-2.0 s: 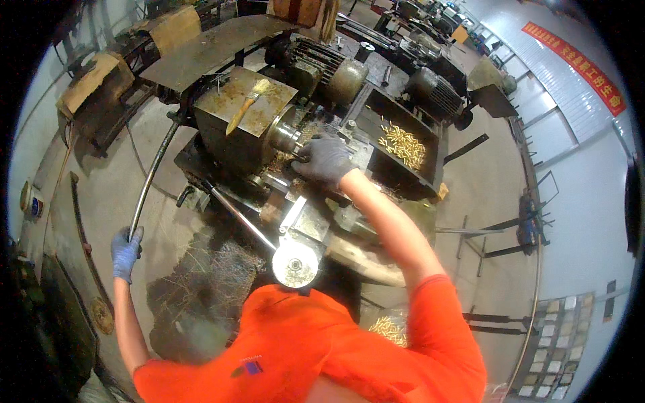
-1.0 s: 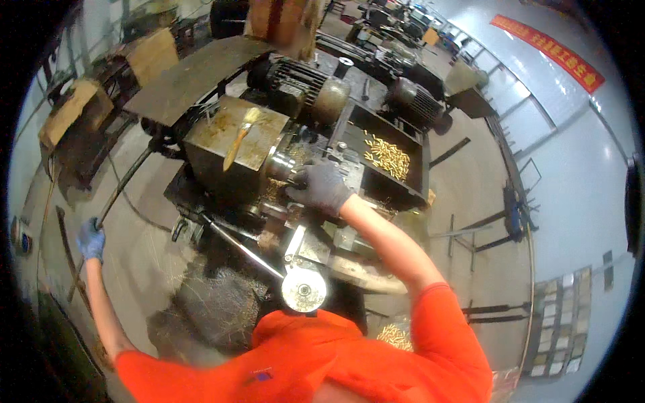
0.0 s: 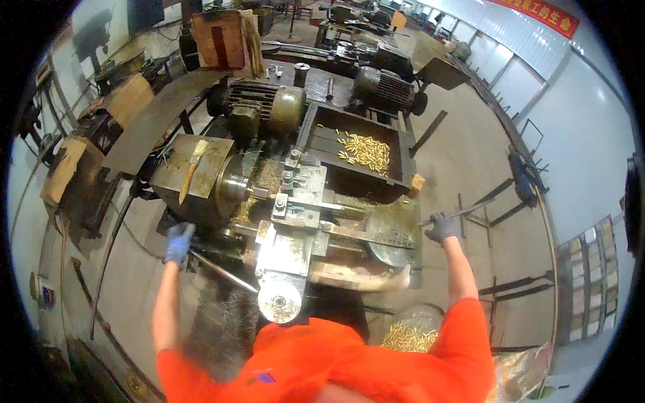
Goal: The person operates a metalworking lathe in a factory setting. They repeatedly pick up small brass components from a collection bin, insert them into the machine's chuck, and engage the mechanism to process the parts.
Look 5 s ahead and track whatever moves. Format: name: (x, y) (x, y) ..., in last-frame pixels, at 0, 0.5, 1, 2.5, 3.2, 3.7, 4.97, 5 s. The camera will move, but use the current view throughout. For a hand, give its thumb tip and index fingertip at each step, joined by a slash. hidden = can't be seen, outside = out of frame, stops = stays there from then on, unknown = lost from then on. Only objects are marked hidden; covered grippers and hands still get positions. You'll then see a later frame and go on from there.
chrome lever with black grip: (219, 269) (220, 269) (212, 268) (212, 275) (200, 316) (198, 314) (209, 310) (209, 310)
thin steel lever on a round disc: (456, 214) (446, 254) (450, 309) (457, 251) (452, 289) stops
left hand: (190, 227)/(187, 227) (187, 224)/(185, 223) (180, 223)/(179, 223) (176, 236)/(177, 238) (161, 303)/(162, 303) (159, 302)/(160, 303) (195, 284)/(191, 282) (195, 284)/(191, 282)
right hand: (430, 233)/(435, 220) (441, 257)/(449, 255) (459, 330)/(465, 333) (458, 253)/(466, 252) (473, 303)/(478, 306) (471, 308)/(476, 313) stops

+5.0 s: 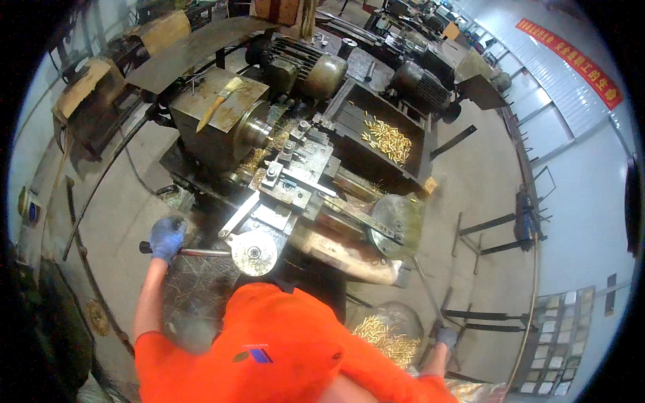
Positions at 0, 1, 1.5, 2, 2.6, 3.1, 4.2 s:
thin steel lever on a round disc: (431, 299) (431, 303) (430, 305) (428, 306) (426, 309) (425, 310) (423, 316)
right hand: (440, 325)/(445, 332) (437, 333)/(441, 338) (435, 334)/(439, 340) (432, 337)/(436, 343) (428, 341)/(433, 347) (424, 344)/(431, 350) (416, 352)/(422, 358)

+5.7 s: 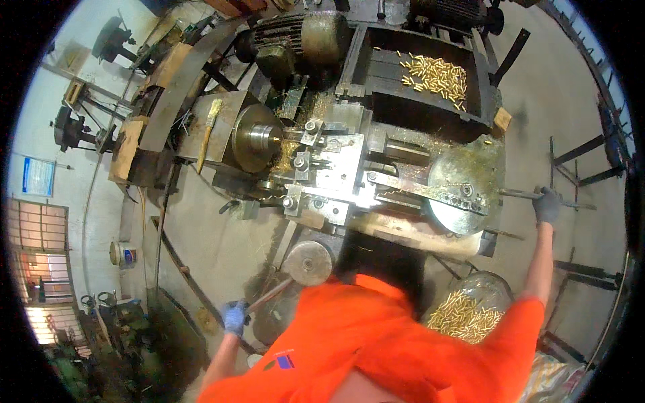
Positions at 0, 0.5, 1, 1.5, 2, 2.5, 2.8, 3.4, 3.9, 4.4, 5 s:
chrome lever with black grip: (262, 300) (265, 305) (264, 302) (269, 301) (269, 301) (269, 301) (269, 301) (279, 294) stops
thin steel lever on a round disc: (542, 198) (541, 228) (535, 243) (516, 265) (519, 261) (524, 271) (526, 271) (523, 274) (522, 277) (519, 278) (505, 285)
left hand: (242, 299)/(245, 304) (245, 308)/(250, 314) (247, 303)/(246, 307) (266, 202)/(265, 184) (246, 267)/(245, 262) (251, 273)/(247, 268) (264, 272)/(265, 266) (297, 292)/(290, 285) (296, 292)/(287, 287) (293, 294)/(294, 278) (293, 292)/(293, 274)
right hand: (538, 187)/(544, 192) (539, 214)/(542, 228) (533, 230)/(537, 243) (515, 263)/(523, 268) (516, 262)/(524, 269) (520, 279)/(526, 281) (527, 301)/(532, 307) (525, 306)/(529, 315) (518, 313)/(525, 318) (514, 316)/(521, 322) (503, 326)/(510, 331)

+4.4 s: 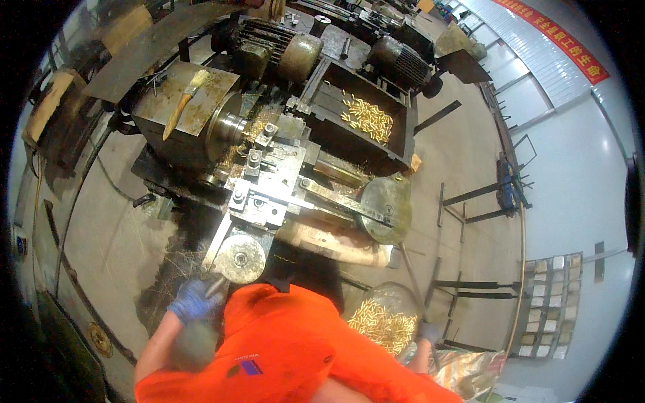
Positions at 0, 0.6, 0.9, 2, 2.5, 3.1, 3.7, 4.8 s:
chrome lever with black grip: (200, 302) (198, 299) (197, 298) (174, 239) (176, 215) (186, 217) (196, 219) (192, 228)
thin steel lever on a round disc: (419, 290) (409, 295) (407, 291) (431, 241) (398, 290) (441, 231) stops
left hand: (223, 299)/(219, 282) (220, 298)/(216, 279) (217, 298)/(209, 289) (136, 196)/(137, 202) (152, 155)/(149, 159) (162, 161)/(161, 163) (150, 199)/(145, 199) (171, 176)/(169, 177)
right hand: (420, 320)/(428, 325) (414, 328)/(420, 332) (401, 286)/(410, 287) (422, 237)/(426, 239) (387, 277)/(396, 281) (419, 226)/(429, 220) (383, 278)/(391, 279) (272, 95)/(279, 101)

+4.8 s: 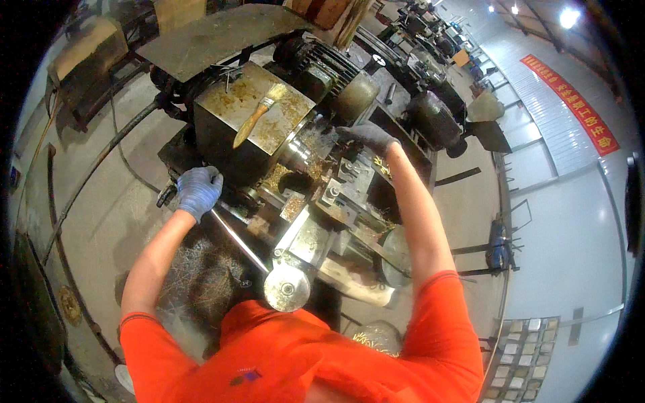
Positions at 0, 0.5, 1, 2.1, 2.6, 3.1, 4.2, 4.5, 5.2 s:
long curved steel lever: (92, 171) (92, 171) (92, 171) (99, 163) (127, 193) (132, 212) stops
wooden-handled paintbrush: (258, 113) (258, 113) (258, 113) (258, 113) (258, 113) (249, 110) (316, 139) (318, 138) (299, 88)
small brass component: hidden hidden hidden (298, 162) (369, 171) hidden hidden hidden hidden
left hand: (220, 176)/(215, 175) (220, 176)/(215, 174) (219, 174)/(213, 172) (70, 200)/(70, 210) (114, 230)/(109, 230) (252, 138)/(245, 118) (331, 144)/(330, 139) (332, 140)/(329, 135) (293, 104)/(291, 93)
right hand: (341, 127)/(341, 134) (359, 143)/(362, 144) (373, 205)/(381, 198) (286, 178)/(303, 169) (370, 181)/(379, 181) (374, 261)/(379, 258) (375, 297)/(379, 295) (376, 302)/(379, 302) (396, 314)/(395, 314)

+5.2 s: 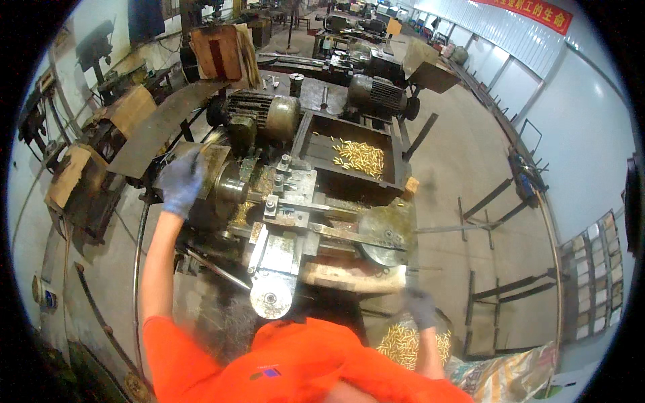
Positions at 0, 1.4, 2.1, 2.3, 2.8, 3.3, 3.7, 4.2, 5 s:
long curved steel lever: (137, 267) (137, 267) (137, 267) (137, 267) (137, 267) (137, 267) (134, 273) (134, 268) (110, 255)
wooden-handled paintbrush: (202, 147) (186, 175) stops
small brass component: hidden hidden (311, 265) (312, 266) (302, 265) (275, 228) (250, 200) (240, 207) (240, 200)
left hand: (201, 161)/(199, 153) (168, 203)/(162, 191) (313, 255)/(315, 262) (315, 260)/(311, 262) (303, 261)/(298, 266) (151, 259)/(148, 253) (141, 299)/(135, 301) (139, 298)/(133, 301) (107, 269)/(104, 265)
right hand: (404, 292)/(406, 293) (435, 337)/(440, 343) (313, 282)/(315, 270) (312, 282)/(316, 272) (302, 283)/(304, 275) (281, 247)/(288, 238) (248, 210)/(263, 198) (240, 215)/(253, 201) (236, 209)/(256, 201)

